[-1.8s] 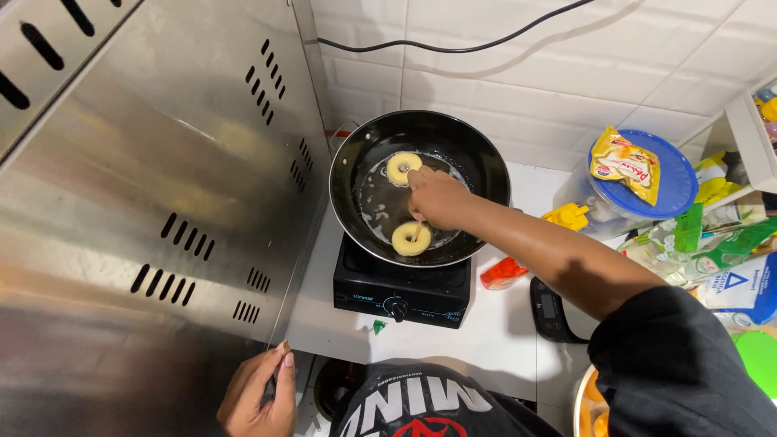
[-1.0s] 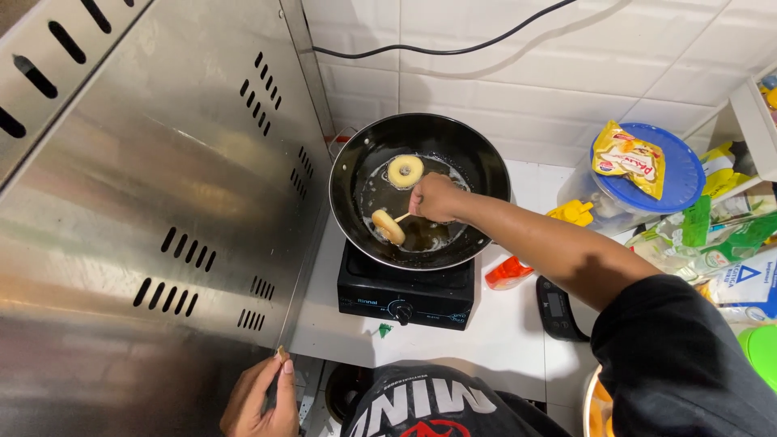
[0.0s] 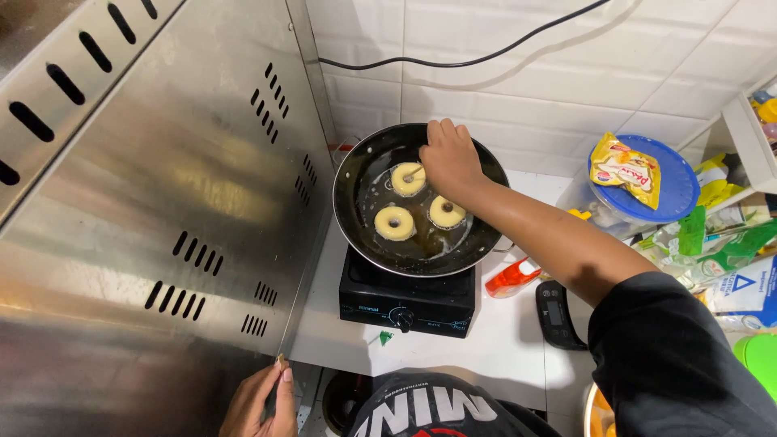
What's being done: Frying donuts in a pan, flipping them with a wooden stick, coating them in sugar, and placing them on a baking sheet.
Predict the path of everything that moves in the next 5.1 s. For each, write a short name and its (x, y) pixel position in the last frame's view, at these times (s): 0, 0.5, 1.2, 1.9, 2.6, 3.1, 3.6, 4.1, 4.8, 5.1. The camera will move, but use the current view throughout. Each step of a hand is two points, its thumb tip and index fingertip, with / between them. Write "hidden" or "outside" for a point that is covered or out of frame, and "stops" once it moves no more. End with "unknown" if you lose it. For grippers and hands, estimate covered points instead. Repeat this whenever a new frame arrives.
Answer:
ring donut: (408, 178) (405, 180) (380, 190) (370, 202) (424, 180) stops
ring donut: (447, 211) (447, 211) (447, 211) (447, 211) (447, 211) (447, 211) (448, 209) (447, 222) (448, 247) (443, 242)
thin wooden stick: (415, 171) (403, 178) (388, 187) (384, 192) (410, 186) (431, 180) (441, 200) (449, 218) (454, 231) (449, 227)
flat wooden stick: (282, 361) (278, 362) (271, 367) (304, 369) (303, 368) (304, 364) (309, 367) (300, 373) (307, 378) (309, 379)
left hand: (289, 370)/(289, 361) (287, 372)/(283, 361) (286, 380)/(281, 368) (303, 375)/(305, 367) (304, 375)/(305, 369) (307, 370)/(308, 364) (306, 381)/(311, 377) (303, 389)/(303, 371) (313, 387)/(312, 377) (314, 387)/(313, 378)
right hand: (442, 156)/(438, 166) (429, 164)/(427, 174) (398, 179)/(398, 185) (390, 188)/(392, 189) (405, 168)/(412, 173) (448, 160)/(449, 168) (455, 183)/(460, 193) (458, 197)/(462, 206) (458, 213)/(461, 224) (456, 210)/(458, 220)

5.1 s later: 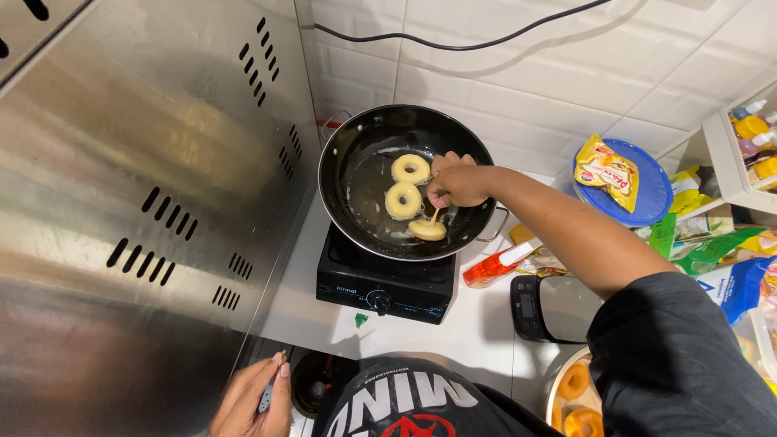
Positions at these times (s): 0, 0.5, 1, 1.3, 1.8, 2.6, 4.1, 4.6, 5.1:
ring donut: (427, 228) (404, 206) (404, 206) (404, 206) (404, 206) (404, 206) (404, 206) (404, 206) (379, 205)
thin wooden stick: (435, 215) (427, 187) (547, 217) (604, 235) (624, 248) (673, 245) (657, 239) (494, 189) (450, 207)
flat wooden stick: (282, 356) (282, 350) (304, 314) (306, 260) (302, 246) (297, 255) (281, 247) (265, 258) (251, 322)
left hand: (286, 364)/(286, 356) (288, 363)/(289, 350) (304, 319)/(304, 312) (305, 278)/(300, 268) (305, 266)/(289, 272) (301, 277)/(283, 276) (285, 266)/(272, 266) (272, 280)/(256, 270) (261, 348)/(245, 328)
right hand: (443, 198)/(444, 208) (452, 169)/(450, 172) (573, 238)/(571, 240) (616, 262)/(638, 262) (636, 275)/(655, 282) (678, 270)/(708, 276) (671, 261)/(676, 258) (543, 208)/(530, 200) (404, 185)/(406, 195)

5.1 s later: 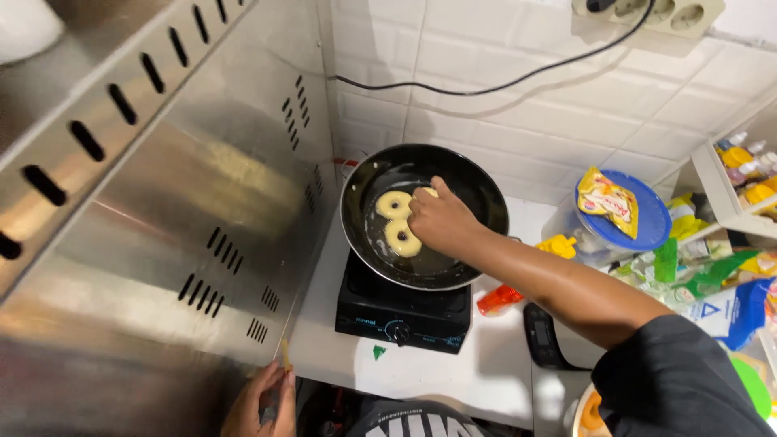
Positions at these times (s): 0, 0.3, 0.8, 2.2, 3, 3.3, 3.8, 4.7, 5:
ring donut: (427, 194) (427, 194) (427, 194) (427, 194) (430, 206) (434, 215) (454, 248) (451, 235) (453, 224)
ring donut: (403, 237) (402, 238) (411, 268) (413, 245) stops
thin wooden stick: (471, 237) (451, 245) (424, 256) hidden hidden hidden (461, 238) (462, 216) (466, 210)
flat wooden stick: (285, 353) (278, 361) (284, 360) (288, 357) (286, 357) (285, 351) (306, 338) (301, 336) (299, 332)
left hand: (295, 379)/(279, 360) (288, 384)/(272, 366) (293, 380)/(278, 365) (299, 379)/(281, 360) (296, 379)/(279, 360) (297, 374)/(277, 358) (317, 358)/(302, 346) (312, 354)/(296, 342) (309, 349)/(295, 337)
right hand: (424, 217)/(426, 226) (426, 228)/(424, 235) (445, 237)/(437, 251) (457, 212)/(450, 217) (450, 192)/(451, 197) (442, 202)/(447, 207) (460, 219)/(464, 227) (474, 203)/(469, 212) (483, 190)/(477, 197)

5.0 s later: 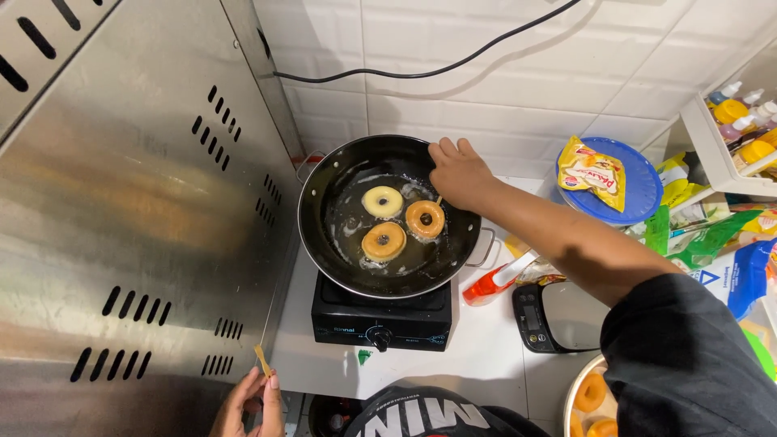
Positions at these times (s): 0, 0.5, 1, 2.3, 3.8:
ring donut: (382, 203) (381, 203) (371, 205) (351, 207) (374, 200)
thin wooden stick: (438, 202) (386, 194) hidden (360, 190) (454, 281)
flat wooden stick: (262, 361) (260, 357) (254, 367) (261, 367) (291, 324)
left hand: (274, 378)/(259, 366) (272, 377)/(255, 365) (267, 389)/(248, 374) (271, 388)/(254, 374) (292, 348)/(286, 340)
right hand: (453, 178)/(448, 186) (412, 172)/(410, 186) (391, 196)/(387, 198) (380, 176)/(366, 187) (489, 291)/(477, 289)

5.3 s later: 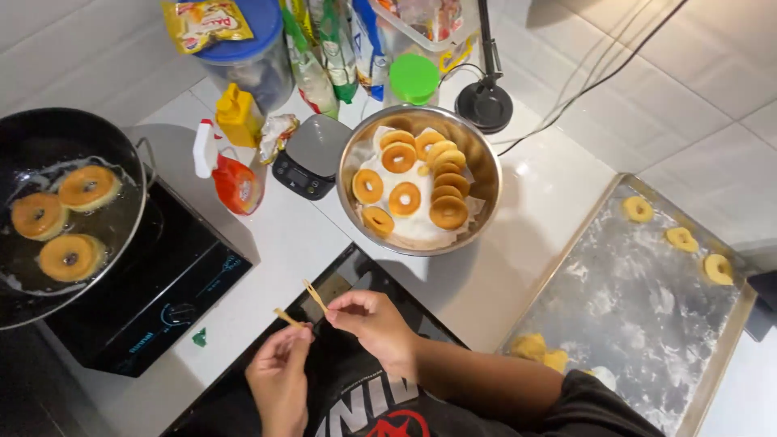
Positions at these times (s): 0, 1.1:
thin wooden stick: (317, 297) (221, 319)
flat wooden stick: (289, 319) (214, 323)
left hand: (305, 334)/(301, 327) (239, 329)/(237, 328)
right hand: (327, 318)/(325, 314) (413, 191)/(397, 178)

